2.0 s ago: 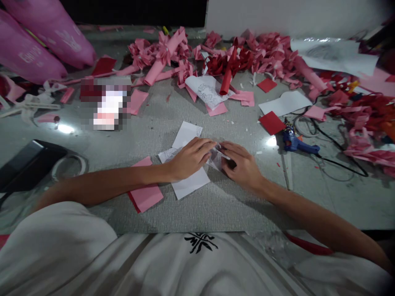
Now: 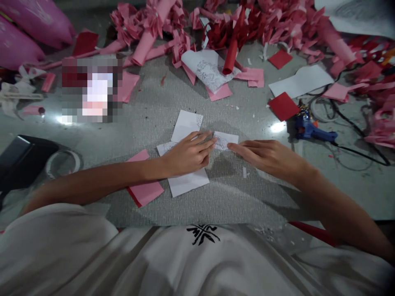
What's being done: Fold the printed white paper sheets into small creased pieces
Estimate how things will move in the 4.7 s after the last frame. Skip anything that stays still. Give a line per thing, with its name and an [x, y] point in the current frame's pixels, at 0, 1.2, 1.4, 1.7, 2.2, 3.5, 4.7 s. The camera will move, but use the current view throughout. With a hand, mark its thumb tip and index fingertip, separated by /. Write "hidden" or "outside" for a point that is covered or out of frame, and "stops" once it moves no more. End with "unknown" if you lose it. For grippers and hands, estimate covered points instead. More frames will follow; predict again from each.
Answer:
small printed white paper: [225, 141] [235, 150] [234, 155] [228, 160] [216, 149] [215, 144] [217, 139]
left hand: [208, 155]/[217, 148] [209, 148]/[219, 137] [212, 150]/[221, 135] [224, 165]/[223, 152] [210, 145]/[213, 143] [211, 152]/[217, 140] [209, 149]/[213, 141]
right hand: [248, 152]/[227, 145] [232, 151]/[237, 146] [232, 145]/[233, 148] [231, 148]/[231, 152] [227, 157]/[218, 148] [227, 159]/[214, 141] [228, 160]/[217, 142]

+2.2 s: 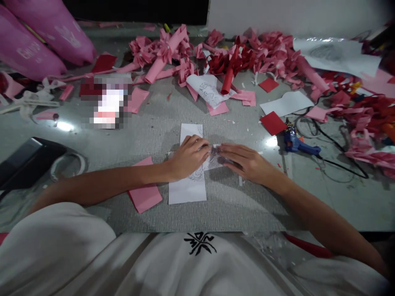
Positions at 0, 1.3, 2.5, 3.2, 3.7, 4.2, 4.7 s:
small printed white paper: [214, 157] [214, 153] [215, 148] [225, 138] [238, 133] [243, 134] [243, 134]
white paper strip with print: [191, 134] [191, 134] [191, 134] [190, 133] [192, 133] [218, 158] [222, 152]
left hand: [209, 154]/[212, 152] [209, 160]/[215, 149] [208, 158]/[212, 150] [202, 148]/[204, 143] [197, 148]/[201, 138] [210, 170]/[224, 163] [221, 159]/[216, 141]
right hand: [224, 165]/[216, 156] [224, 167]/[212, 150] [226, 168]/[215, 151] [229, 156]/[220, 143] [244, 141]/[242, 127] [229, 162]/[218, 161] [237, 150]/[230, 147]

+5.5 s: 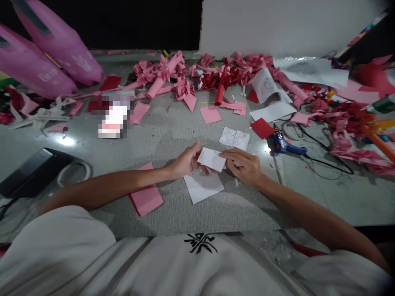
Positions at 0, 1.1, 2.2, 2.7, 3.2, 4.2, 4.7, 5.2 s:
white paper strip with print: [212, 160] [215, 156] [216, 160] [214, 174] [215, 176] [214, 175] [215, 172] [214, 167]
left hand: [209, 146]/[213, 161] [215, 158]/[214, 157] [217, 164]/[216, 162] [216, 167]/[210, 176] [212, 168]/[207, 177] [213, 170]/[217, 171] [213, 172]/[214, 169] [210, 164]/[206, 169]
right hand: [229, 159]/[218, 157] [219, 158]/[225, 160] [217, 160]/[218, 159] [216, 166]/[216, 171] [223, 166]/[220, 168] [218, 171]/[217, 175] [220, 170]/[219, 174] [225, 160]/[222, 160]

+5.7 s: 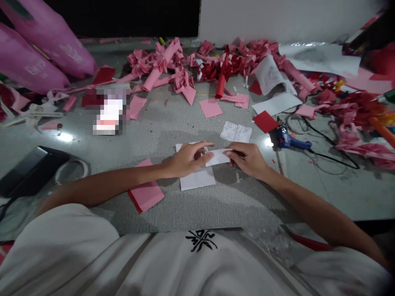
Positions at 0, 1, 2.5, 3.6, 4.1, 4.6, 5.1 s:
white paper strip with print: [218, 157] [218, 151] [211, 151] [211, 151] [211, 151] [214, 150] [216, 156]
larger printed white paper sheet: [196, 170] [206, 157] [180, 154] stops
left hand: [213, 154]/[214, 153] [211, 152]/[219, 147] [206, 158]/[212, 148] [205, 157]/[211, 147] [204, 157]/[210, 153] [202, 157]/[212, 153] [199, 154]/[195, 154]
right hand: [226, 152]/[225, 158] [228, 148]/[226, 142] [221, 167]/[211, 144] [221, 166]/[212, 146] [223, 166]/[211, 149] [223, 165]/[212, 148] [225, 163]/[211, 159]

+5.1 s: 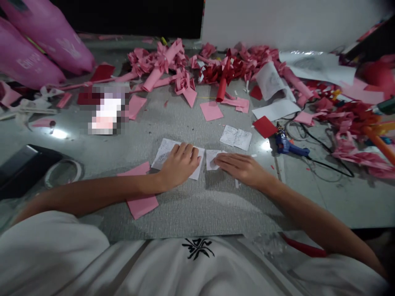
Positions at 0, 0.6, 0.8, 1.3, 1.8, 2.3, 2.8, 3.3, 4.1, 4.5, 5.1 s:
white paper strip with print: [215, 160] [234, 131] stops
larger printed white paper sheet: [178, 159] [197, 154] [206, 159] [221, 149] [217, 158] [212, 143] [212, 141] [213, 141] [211, 140] [210, 145] [210, 160]
left hand: [199, 158]/[194, 157] [205, 170]/[213, 168] [208, 181]/[220, 181] [212, 160]/[206, 127] [212, 158]/[211, 152] [206, 141]/[203, 144] [206, 142]/[203, 143] [207, 144]/[204, 142] [204, 145]/[203, 140] [205, 141]/[198, 146] [208, 150]/[204, 157]
right hand: [225, 167]/[210, 163] [235, 145]/[231, 133] [231, 150]/[230, 136] [232, 153]/[232, 137] [231, 154]/[229, 152] [223, 139]/[225, 133] [223, 141]/[230, 131] [222, 142]/[232, 133] [216, 144]/[226, 132] [219, 147]/[226, 133] [216, 152]/[215, 156]

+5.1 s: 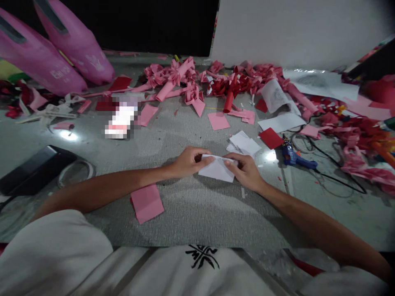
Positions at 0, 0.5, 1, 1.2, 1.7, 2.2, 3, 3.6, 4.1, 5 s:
larger printed white paper sheet: [217, 168] [218, 168] [215, 173] [216, 165] [214, 162] [217, 165] [219, 154] [219, 157] [219, 151] [219, 172]
left hand: [216, 158]/[211, 165] [217, 159]/[211, 166] [216, 161]/[213, 167] [214, 154]/[209, 162] [212, 150]/[210, 156] [215, 153]/[210, 161] [211, 147]/[205, 155] [212, 149]/[207, 156] [217, 157]/[214, 153] [217, 165]/[212, 173]
right hand: [223, 161]/[221, 164] [224, 158]/[224, 167] [220, 164]/[219, 169] [230, 154]/[229, 160] [228, 155]/[227, 158] [230, 156]/[228, 161] [237, 150]/[234, 150] [233, 151]/[237, 162] [233, 150]/[233, 154] [226, 161]/[224, 165]

